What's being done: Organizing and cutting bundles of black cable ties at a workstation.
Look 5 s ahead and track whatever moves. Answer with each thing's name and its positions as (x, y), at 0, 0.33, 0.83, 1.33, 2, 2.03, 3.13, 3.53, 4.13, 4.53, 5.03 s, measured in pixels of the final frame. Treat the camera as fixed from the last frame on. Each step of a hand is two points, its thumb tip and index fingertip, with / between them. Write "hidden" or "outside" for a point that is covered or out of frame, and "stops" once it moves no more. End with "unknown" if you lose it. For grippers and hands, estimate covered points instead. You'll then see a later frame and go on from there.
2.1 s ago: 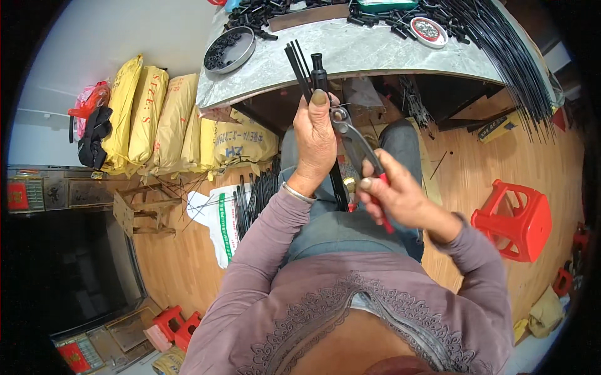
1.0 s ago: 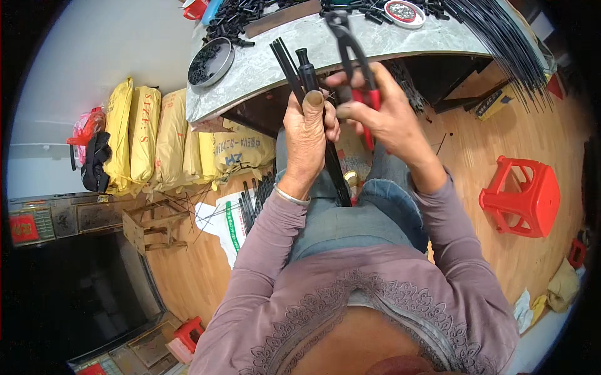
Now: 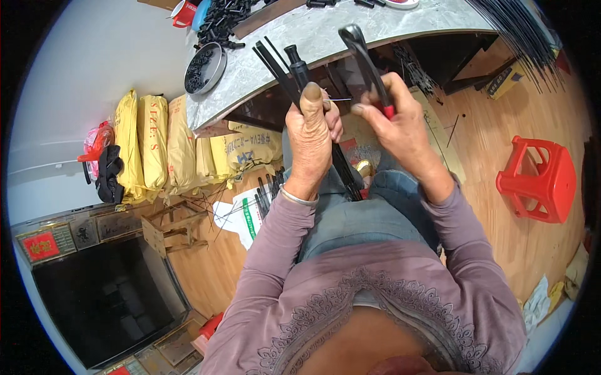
red-handled end-cutting pliers: (375, 84) (390, 109) (391, 99) (396, 145) (392, 137) (389, 149) (393, 152) (386, 157) (397, 129) (392, 132) (396, 118)
bundle of thin black rods with plastic sleeve: (322, 133) (321, 131) (323, 131) (330, 132) (320, 135) (320, 136) (321, 136) (319, 134) (320, 131) (315, 131) (309, 134)
left hand: (308, 88)/(330, 105) (306, 78)/(326, 98) (307, 79)/(329, 94) (311, 85)/(340, 102) (293, 97)/(338, 108) (293, 98)/(338, 108) (300, 99)/(343, 107) (294, 97)/(341, 114) (287, 90)/(335, 108) (284, 86)/(334, 106) (281, 93)/(324, 102)
right hand: (362, 105)/(376, 97) (409, 127)/(402, 106) (417, 116)/(401, 95) (404, 170)/(400, 161) (404, 157)/(404, 148) (404, 167)/(403, 163) (404, 169)/(401, 173) (385, 172)/(402, 191) (400, 153)/(425, 152) (392, 155)/(405, 152) (412, 128)/(412, 107)

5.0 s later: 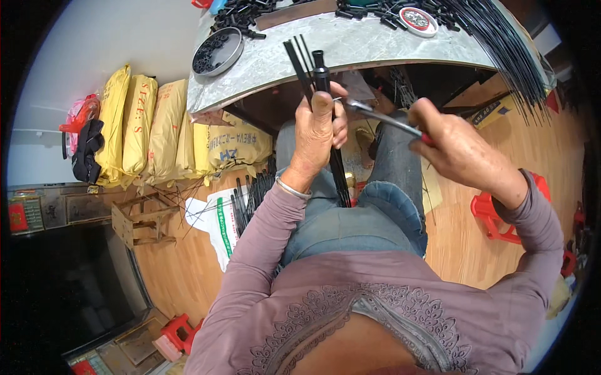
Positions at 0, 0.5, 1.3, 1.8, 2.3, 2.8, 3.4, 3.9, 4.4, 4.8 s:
red-handled end-cutting pliers: (408, 129) (402, 101) (403, 113) (390, 137) (384, 165) (388, 154) (384, 170) (403, 165) (398, 164) (391, 151)
left hand: (314, 86)/(344, 104) (316, 82)/(340, 111) (315, 90)/(338, 113) (331, 86)/(337, 107) (322, 91)/(348, 115) (307, 100)/(344, 114) (312, 109)/(343, 117) (325, 105)/(356, 117) (326, 102)/(354, 113) (314, 96)/(340, 110)
right hand: (421, 140)/(425, 122) (425, 104)/(422, 91) (425, 125)/(418, 104) (408, 155)/(409, 138) (389, 198)/(388, 176) (405, 182)/(392, 140) (397, 201)/(390, 189) (417, 185)/(419, 176) (415, 172)/(410, 176) (405, 177)/(398, 171)

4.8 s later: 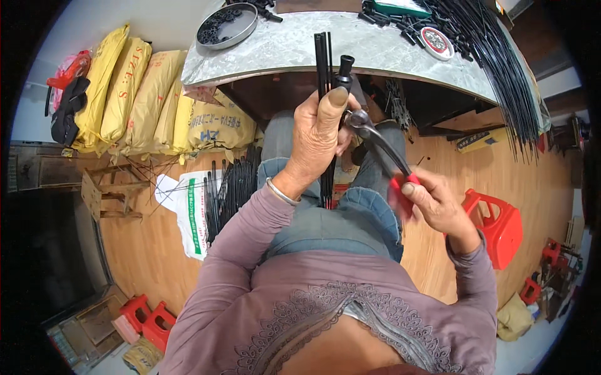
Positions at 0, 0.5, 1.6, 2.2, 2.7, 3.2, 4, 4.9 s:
red-handled end-cutting pliers: (393, 163) (408, 154) (396, 175) (431, 92) (429, 34) (443, 21) (396, 82) (388, 100)
bundle of thin black rods with plastic sleeve: (331, 127) (335, 127) (349, 128) (337, 123) (342, 108) (344, 108) (335, 129) (331, 129)
left hand: (338, 92)/(354, 112) (341, 92)/(359, 116) (353, 88)/(374, 126) (338, 70)/(357, 99) (342, 66)/(361, 91) (345, 68)/(363, 92) (342, 99)/(353, 94) (324, 89)/(346, 83)
right hand: (403, 190)/(395, 183) (425, 173)/(417, 140) (403, 193)/(379, 195) (429, 99)/(435, 90) (437, 41)/(439, 43) (441, 29)/(446, 35) (367, 77)/(359, 96) (369, 99)/(360, 110)

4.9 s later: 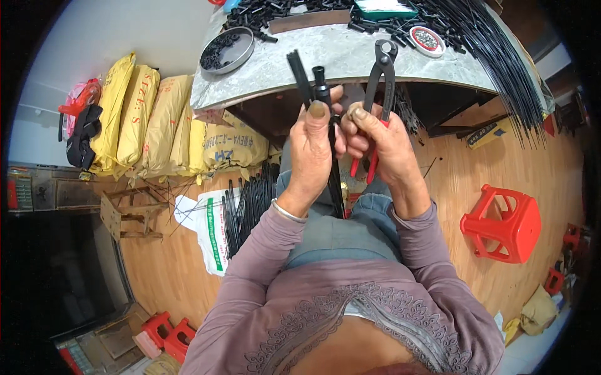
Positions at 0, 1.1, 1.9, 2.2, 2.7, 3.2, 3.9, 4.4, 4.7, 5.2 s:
red-handled end-cutting pliers: (377, 105) (374, 99) (394, 166) (390, 169) (384, 148) (400, 153) (398, 141) (363, 59) (360, 50) (358, 52)
bundle of thin black rods with plastic sleeve: (327, 141) (326, 136) (330, 129) (331, 129) (327, 131) (328, 131) (331, 134) (324, 124) (259, 54) (393, 131)
left hand: (313, 105)/(337, 95) (322, 103)/(346, 104) (323, 91)/(356, 123) (324, 89)/(357, 122) (318, 89)/(350, 117) (318, 88)/(350, 114) (324, 86)/(353, 117) (326, 63)/(326, 86) (226, 19)/(258, 41) (306, 98)/(338, 106)
right hand: (358, 107)/(351, 119) (346, 110)/(342, 117) (384, 181)/(378, 180) (380, 173)/(366, 172) (379, 161)/(378, 153) (389, 166)/(384, 162) (390, 154)/(394, 148) (341, 65)/(359, 52) (342, 57)/(356, 43) (476, 141)/(457, 132)

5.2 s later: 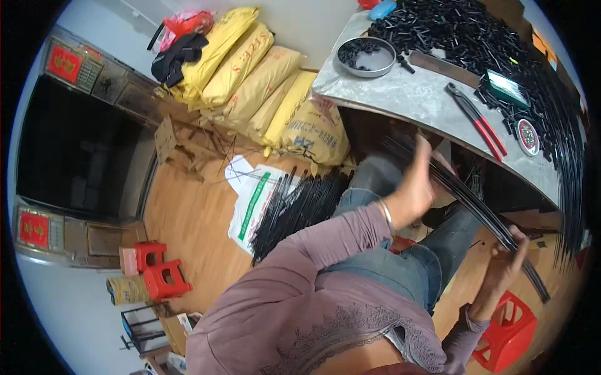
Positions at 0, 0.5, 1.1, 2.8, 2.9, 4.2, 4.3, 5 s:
bundle of thin black rods with plastic sleeve: (474, 204) (432, 225) (426, 215) (438, 180) (439, 179) (452, 171) (448, 171) (427, 185)
left hand: (423, 139)/(443, 160) (466, 195)/(472, 192) (445, 183)/(444, 179) (449, 62)/(445, 79) (452, 52)/(447, 68) (391, 32)/(386, 33) (360, 43)/(357, 44) (372, 60)/(370, 54)
right hand: (526, 244)/(517, 230) (429, 200)/(431, 199) (436, 193)/(442, 196) (444, 171)/(443, 168) (444, 169)/(442, 167) (454, 166)/(454, 165) (450, 166)/(450, 163) (431, 175)/(432, 172)

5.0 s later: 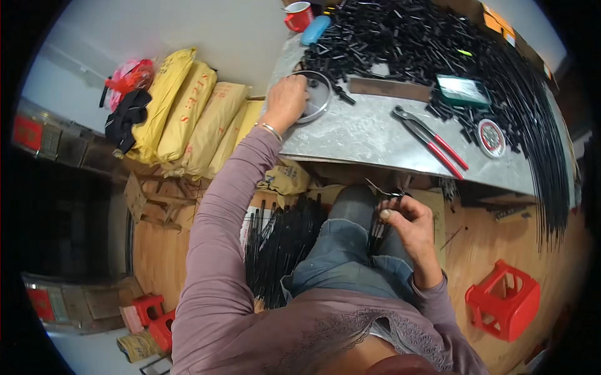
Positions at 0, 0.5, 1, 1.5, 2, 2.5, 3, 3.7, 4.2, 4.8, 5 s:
bundle of thin black rods with plastic sleeve: (380, 223) (379, 215) (383, 226) (384, 227) (386, 227) (389, 228) (389, 232) (390, 237) (392, 276) (387, 245) (390, 251)
small black round plastic cap: hidden hidden (383, 186) (382, 184) (382, 184) (393, 185) (389, 187) (396, 194) (379, 255) (380, 191) (370, 196)
left hand: (304, 93)/(300, 87) (381, 157)/(386, 156) (381, 174)/(393, 178) (378, 173)/(384, 173) (385, 170)/(387, 170) (393, 186)/(394, 181) (393, 199)/(397, 180) (397, 205)/(401, 183) (384, 257)/(391, 246) (394, 195)/(388, 188) (383, 199)/(383, 196)
right hand: (383, 213)/(384, 208) (381, 204)/(379, 201) (382, 211)/(379, 208) (378, 211)/(380, 212) (380, 210)/(382, 212) (381, 207)/(385, 210) (390, 207)/(389, 217) (389, 213)/(391, 224) (374, 256)/(374, 254) (375, 213)/(383, 213) (383, 219)/(387, 214)

